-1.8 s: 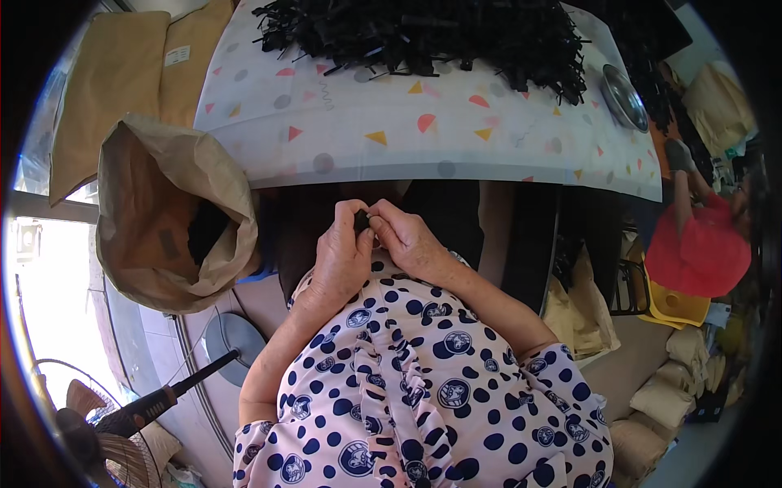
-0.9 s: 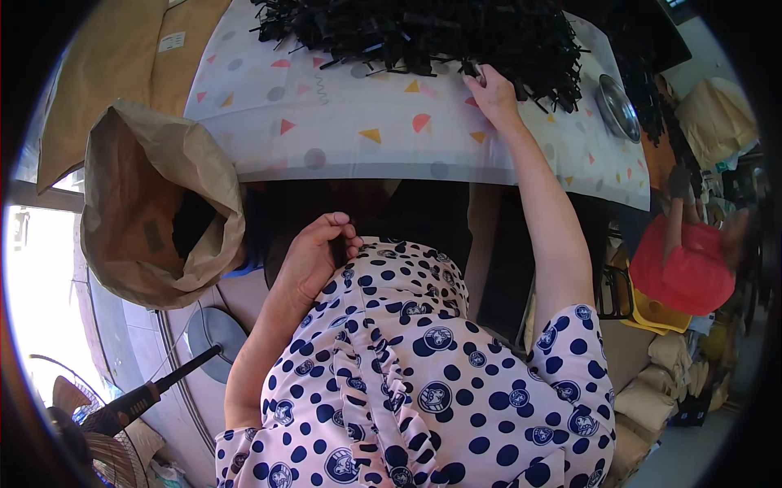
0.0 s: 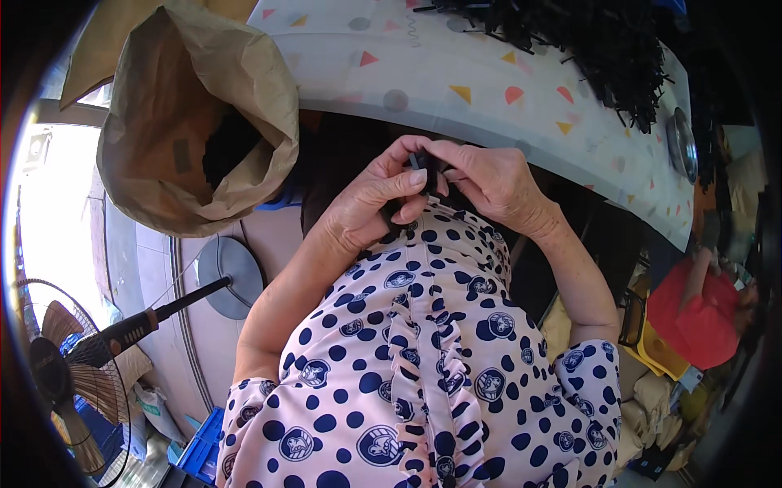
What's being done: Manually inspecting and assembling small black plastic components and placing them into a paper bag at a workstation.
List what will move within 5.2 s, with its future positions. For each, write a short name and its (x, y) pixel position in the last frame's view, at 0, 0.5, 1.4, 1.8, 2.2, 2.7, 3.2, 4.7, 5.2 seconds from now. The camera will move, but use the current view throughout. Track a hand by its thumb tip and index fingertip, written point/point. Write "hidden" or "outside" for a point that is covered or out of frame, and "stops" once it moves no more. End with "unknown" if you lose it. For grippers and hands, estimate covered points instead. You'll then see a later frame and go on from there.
small black plastic component: (390, 213) (389, 207) (389, 197) (404, 212) hidden hidden hidden hidden hidden
small black plastic component: (426, 167) (420, 164) (403, 144) (434, 169) (443, 174) (440, 156) (449, 163) hidden hidden
small black plastic component: hidden hidden hidden hidden hidden hidden hidden (550, 87) (440, 162)
thin metal hand tool: hidden hidden (440, 163) (471, 149) hidden hidden hidden hidden hidden
left hand: (422, 170)/(436, 152) (432, 179)/(428, 154) (409, 149)/(417, 124) (433, 165)/(454, 143) (453, 187)/(465, 157) (433, 169)/(442, 144) (442, 176)/(457, 148) (361, 92)/(378, 78) (422, 136)/(450, 144)
right hand: (454, 182)/(434, 157) (437, 174)/(434, 173) (448, 164)/(439, 155) (458, 164)/(445, 148) (450, 174)/(441, 158) (457, 165)/(435, 147) (453, 167)/(437, 153) (557, 107)/(564, 89) (474, 163)/(458, 145)

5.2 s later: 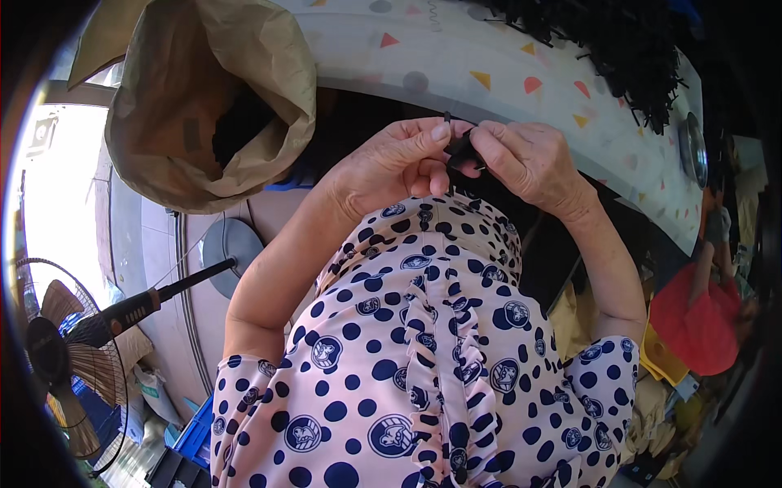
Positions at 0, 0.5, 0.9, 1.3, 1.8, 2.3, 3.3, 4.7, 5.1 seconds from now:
small black plastic component: (461, 149) (457, 138) (442, 148) (444, 135) (444, 143) (445, 151) (422, 142) hidden hidden
small black plastic component: hidden hidden hidden hidden hidden hidden hidden (444, 91) (436, 153)
left hand: (445, 122)/(471, 132) (456, 155)/(460, 131) (443, 158)/(454, 133) (435, 148)/(446, 121) (439, 145)/(449, 120) (447, 171)/(455, 139) (433, 147)/(429, 137) (431, 128)/(406, 80) (438, 181)/(442, 138)
right hand: (493, 153)/(479, 133) (480, 149)/(459, 130) (454, 149)/(442, 134) (452, 140)/(438, 132) (468, 137)/(457, 130) (453, 150)/(452, 158) (468, 119)/(472, 111) (471, 116)/(465, 107) (446, 168)/(449, 150)

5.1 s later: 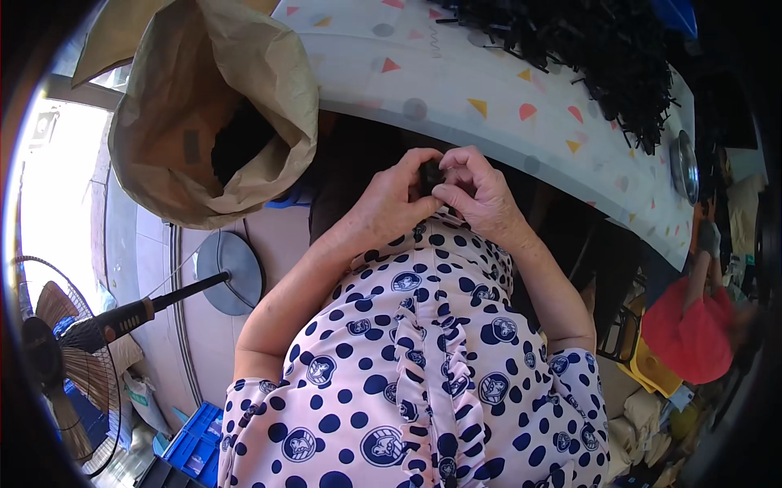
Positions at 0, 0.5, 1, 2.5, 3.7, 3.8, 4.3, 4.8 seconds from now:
small black plastic component: (430, 174) (427, 180) (422, 181) (434, 186) (428, 171) (424, 170) (218, 120) hidden
thin metal hand tool: hidden hidden hidden (460, 165) hidden hidden (547, 81) (569, 78)
left hand: (432, 202)/(436, 160) (434, 197)/(436, 169) (427, 195)/(427, 174) (433, 182)/(454, 165) (427, 179)/(440, 149) (423, 178)/(437, 149) (224, 128)/(221, 99) (257, 133)/(256, 108)
right hand: (440, 190)/(443, 173) (447, 178)/(441, 188) (435, 189)/(429, 191) (445, 179)/(434, 172) (437, 166)/(421, 158) (435, 165)/(419, 157) (523, 74)/(533, 75) (555, 75)/(565, 88)

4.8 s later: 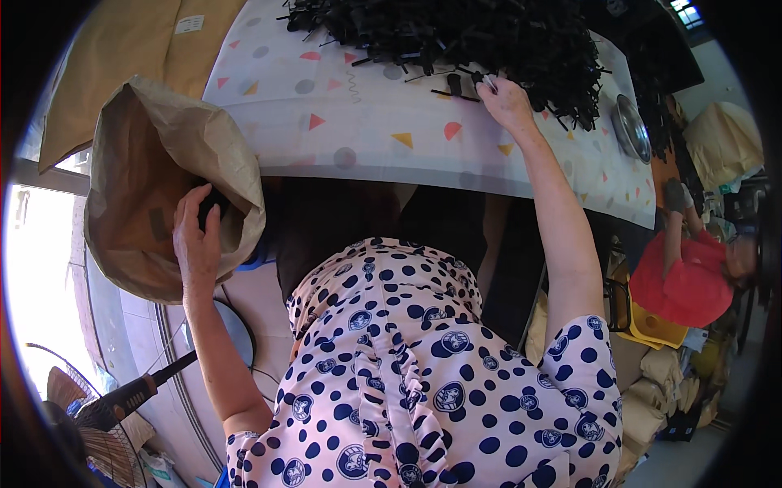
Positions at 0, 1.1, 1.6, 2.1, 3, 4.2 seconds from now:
small black plastic component: (480, 77) (389, 222) (384, 206) (370, 212) (356, 207) (351, 219)
thin metal hand tool: (491, 83) hidden hidden hidden (400, 188) hidden
left hand: (212, 210)/(206, 187) (368, 205)/(392, 204) (377, 223)/(377, 198) (368, 225)/(370, 198) (347, 210)/(348, 184) (355, 230)/(350, 207)
right hand: (477, 84)/(490, 94) (415, 216)/(403, 199) (399, 214)/(387, 188) (374, 217)/(362, 202) (383, 199)/(374, 193) (362, 219)/(360, 220)

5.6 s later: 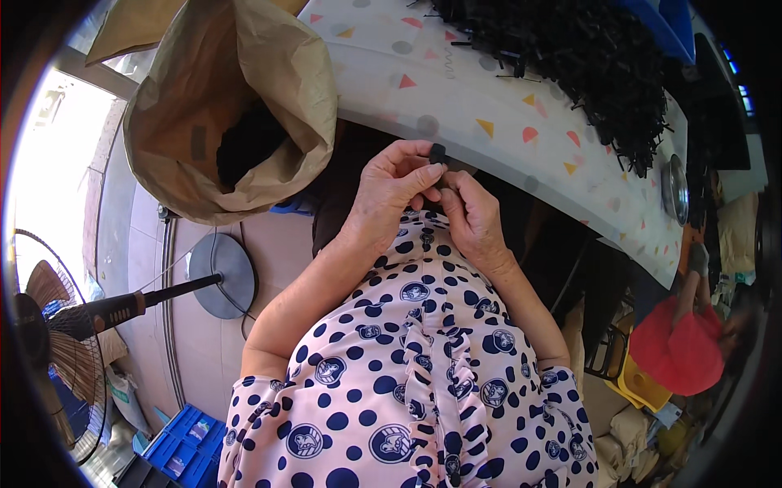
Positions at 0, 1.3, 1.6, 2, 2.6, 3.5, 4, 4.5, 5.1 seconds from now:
small black plastic component: (437, 160) hidden (404, 149) (425, 172) (395, 161) (315, 132) hidden hidden hidden
small black plastic component: hidden hidden hidden hidden hidden hidden (535, 87) (483, 111) (445, 147)
thin metal hand tool: hidden hidden hidden hidden hidden hidden (547, 99) (518, 123) (469, 165)
left hand: (434, 166)/(434, 151) (416, 176)/(427, 155) (392, 153)/(393, 130) (419, 179)/(428, 153) (403, 180)/(406, 149) (319, 143)/(313, 123) (382, 139)/(372, 100) (499, 133)/(480, 100) (460, 163)/(455, 138)
right hand: (445, 188)/(444, 173) (431, 166)/(419, 161) (431, 160)/(424, 157) (433, 166)/(433, 172) (422, 170)/(413, 179) (490, 113)/(493, 103) (534, 101)/(533, 105) (494, 141)/(491, 140) (476, 169)/(469, 164)

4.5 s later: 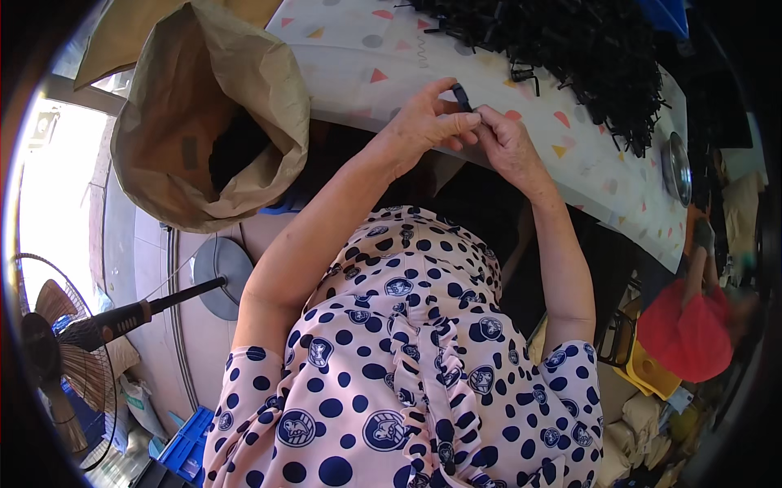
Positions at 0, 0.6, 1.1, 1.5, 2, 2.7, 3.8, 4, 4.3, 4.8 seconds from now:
small black plastic component: (461, 98) (420, 138) (414, 168) (406, 154) (427, 174) (426, 163) hidden hidden hidden hidden
small black plastic component: (522, 74) (522, 74) (522, 74) (522, 74) (522, 74) (522, 74) (522, 74) (520, 75) (457, 111) (425, 169)
thin metal hand tool: (500, 107) (447, 154) (454, 157) (461, 160) (468, 163) hidden hidden hidden (490, 133) (454, 160)
left hand: (476, 119)/(457, 87) (436, 153)/(431, 127) (417, 180)/(418, 157) (419, 169)/(418, 145) (422, 166)/(439, 149) (418, 180)/(430, 149) (220, 134)/(210, 107) (272, 124)/(260, 92) (435, 149)/(420, 96) (430, 187)/(436, 152)
right hand: (476, 127)/(473, 127) (454, 158)/(448, 153) (424, 173)/(422, 172) (432, 163)/(424, 163) (447, 167)/(441, 163) (447, 165)/(424, 157) (543, 100)/(535, 82) (539, 98)/(529, 86) (481, 133)/(476, 126) (431, 177)/(438, 179)

